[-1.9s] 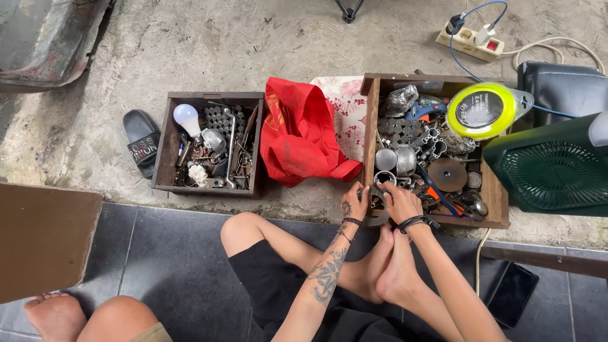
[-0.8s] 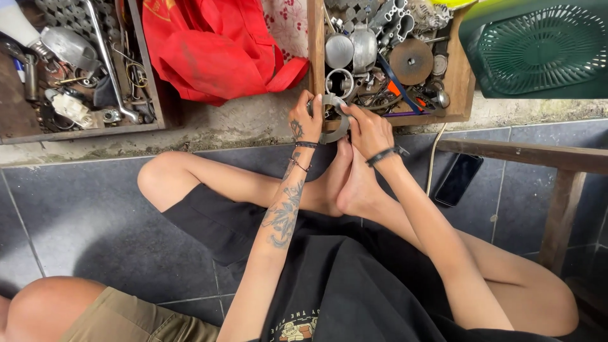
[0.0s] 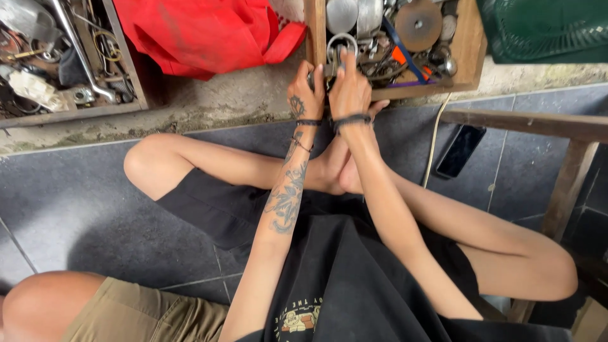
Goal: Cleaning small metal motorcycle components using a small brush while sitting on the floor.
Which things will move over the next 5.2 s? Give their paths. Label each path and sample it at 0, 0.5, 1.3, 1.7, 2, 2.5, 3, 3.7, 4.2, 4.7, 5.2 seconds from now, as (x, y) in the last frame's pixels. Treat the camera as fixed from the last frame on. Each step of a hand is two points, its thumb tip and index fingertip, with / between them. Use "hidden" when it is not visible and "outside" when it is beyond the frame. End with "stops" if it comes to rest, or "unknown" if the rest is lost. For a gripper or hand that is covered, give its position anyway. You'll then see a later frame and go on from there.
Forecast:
flat metal clutch plate ring: (328, 85) (329, 83) (331, 89) (331, 96) stops
small black-handled wire brush: hidden hidden hidden hidden hidden hidden hidden (343, 86) (344, 80) (346, 74) (392, 98)
left hand: (320, 68)/(314, 79) (321, 61)/(316, 75) (317, 69)/(314, 83) (318, 69)/(314, 83) (319, 69)/(316, 83) (318, 69)/(316, 84) (318, 70)/(315, 84) (319, 70)/(316, 85) (319, 73)/(314, 86) (319, 71)/(316, 86) (308, 86)/(308, 88)
right hand: (343, 79)/(346, 55) (337, 78)/(342, 56) (344, 87)/(344, 70) (350, 90)/(344, 73) (356, 99)/(350, 83) (355, 101)/(350, 84) (350, 92)/(344, 74) (357, 95)/(345, 86) (349, 82)/(341, 67) (353, 88)/(345, 75) (404, 108)/(399, 88)

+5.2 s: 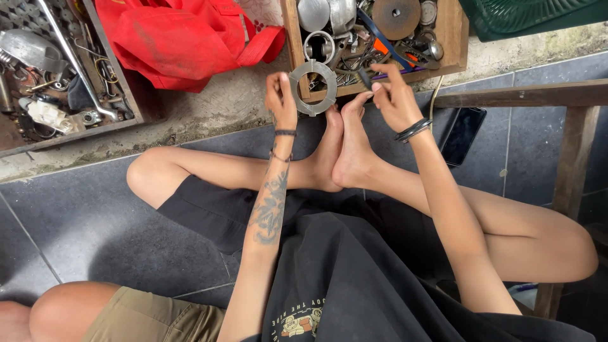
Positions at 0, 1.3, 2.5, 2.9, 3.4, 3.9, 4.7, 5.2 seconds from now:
small black-handled wire brush: (367, 80) (326, 71) (329, 72) (335, 66) (368, 62) (356, 44) (358, 41) (348, 30)
left hand: (285, 77)/(287, 81) (301, 68)/(292, 76) stops
right hand: (380, 88)/(372, 69) (338, 81)/(326, 64) (343, 82)/(333, 68) (336, 69)/(351, 72) (327, 74)/(357, 74) (315, 65)/(341, 63) (320, 58)/(338, 53) (304, 61)/(328, 49)

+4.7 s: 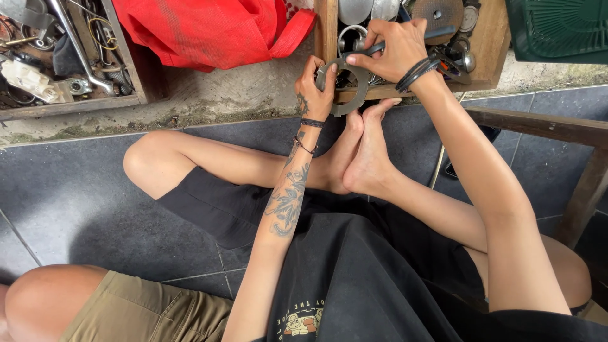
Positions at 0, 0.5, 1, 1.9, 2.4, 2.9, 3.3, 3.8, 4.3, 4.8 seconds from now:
small black-handled wire brush: (397, 42) (391, 30) (377, 33) (389, 37) (400, 48) (399, 49) (388, 68) (389, 61) (406, 38) (397, 34)
right hand: (350, 53)/(371, 51) (335, 58)/(363, 47) (339, 68)/(361, 52) (345, 71)/(365, 58) (350, 83)/(372, 75) (350, 95)/(369, 83) (345, 100)/(365, 91) (345, 100)/(365, 89) (353, 78)/(369, 70) (347, 69)/(365, 60)

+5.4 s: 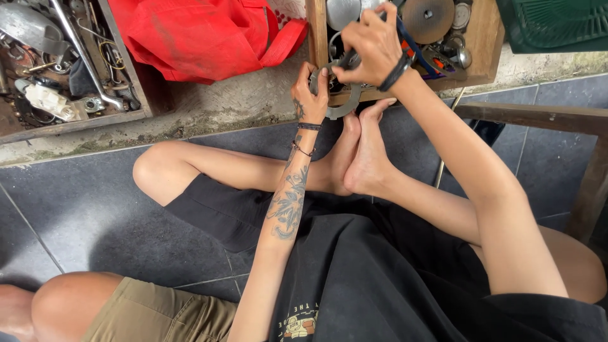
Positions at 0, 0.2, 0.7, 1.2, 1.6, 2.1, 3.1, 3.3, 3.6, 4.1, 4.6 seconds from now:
small black-handled wire brush: (366, 36) (363, 51) (358, 71) (359, 78) (359, 83) (360, 89) (358, 78) (358, 76) (358, 74) hidden hidden
right hand: (333, 69)/(350, 60) (332, 69)/(351, 58) (361, 81)/(355, 61) (356, 72)/(348, 51) (357, 75)/(350, 55) (364, 98)/(355, 79) (359, 86)/(344, 70) (365, 86)/(355, 71) (362, 85)/(353, 69) (353, 77)/(343, 62) (342, 72)/(336, 53)

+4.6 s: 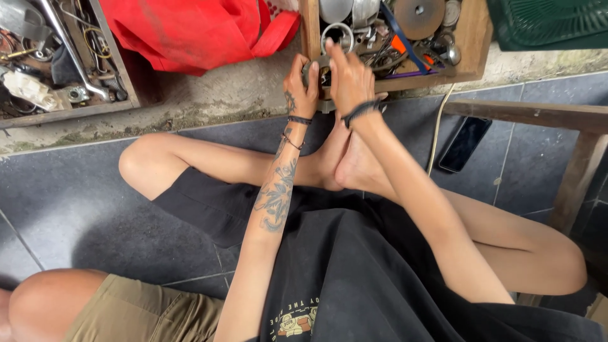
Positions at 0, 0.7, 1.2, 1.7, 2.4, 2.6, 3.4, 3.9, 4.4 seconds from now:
flat metal clutch plate ring: (325, 82) (329, 77) (326, 82) (330, 76) (397, 119) (418, 149) (447, 183) (393, 202) (338, 142)
small black-handled wire brush: hidden hidden hidden (413, 78) (445, 147) (473, 175) (485, 234) (436, 279) (419, 220)
left hand: (316, 61)/(312, 69) (317, 58)/(312, 66) (314, 57)/(313, 69) (305, 57)/(306, 60) (357, 114)/(357, 111) (372, 145)/(371, 137) (394, 210)/(399, 149) (396, 279)/(400, 148) (299, 147)/(366, 99)
right hand: (336, 62)/(330, 42) (341, 59)/(336, 37) (339, 55)/(335, 40) (413, 79)/(420, 63) (441, 134)/(473, 90) (471, 168)/(507, 116) (487, 246)/(521, 181) (385, 289)/(452, 265) (397, 240)/(431, 194)

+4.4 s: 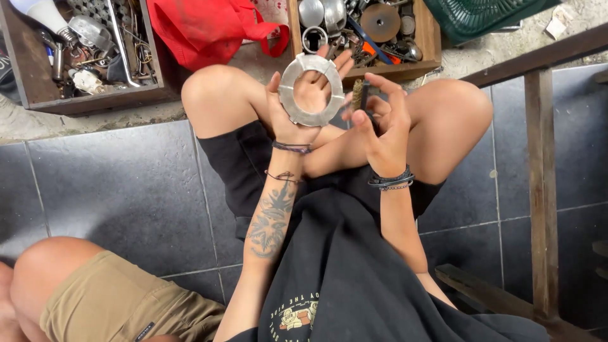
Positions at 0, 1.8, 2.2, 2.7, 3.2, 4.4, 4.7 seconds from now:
small black-handled wire brush: (363, 102) (370, 119) (374, 113) (330, 100) (320, 84) (342, 69) (338, 63)
left hand: (278, 75)/(325, 48) (332, 124)/(346, 133) (356, 120)/(353, 127) (295, 85)/(282, 70) (296, 90)/(290, 73) (296, 73)/(298, 86) (297, 75)/(298, 88)
right hand: (348, 118)/(368, 80) (377, 104)/(384, 87) (380, 99)/(386, 84) (334, 109)/(334, 86) (327, 95)/(319, 75) (309, 76)/(327, 72) (304, 70)/(324, 72)

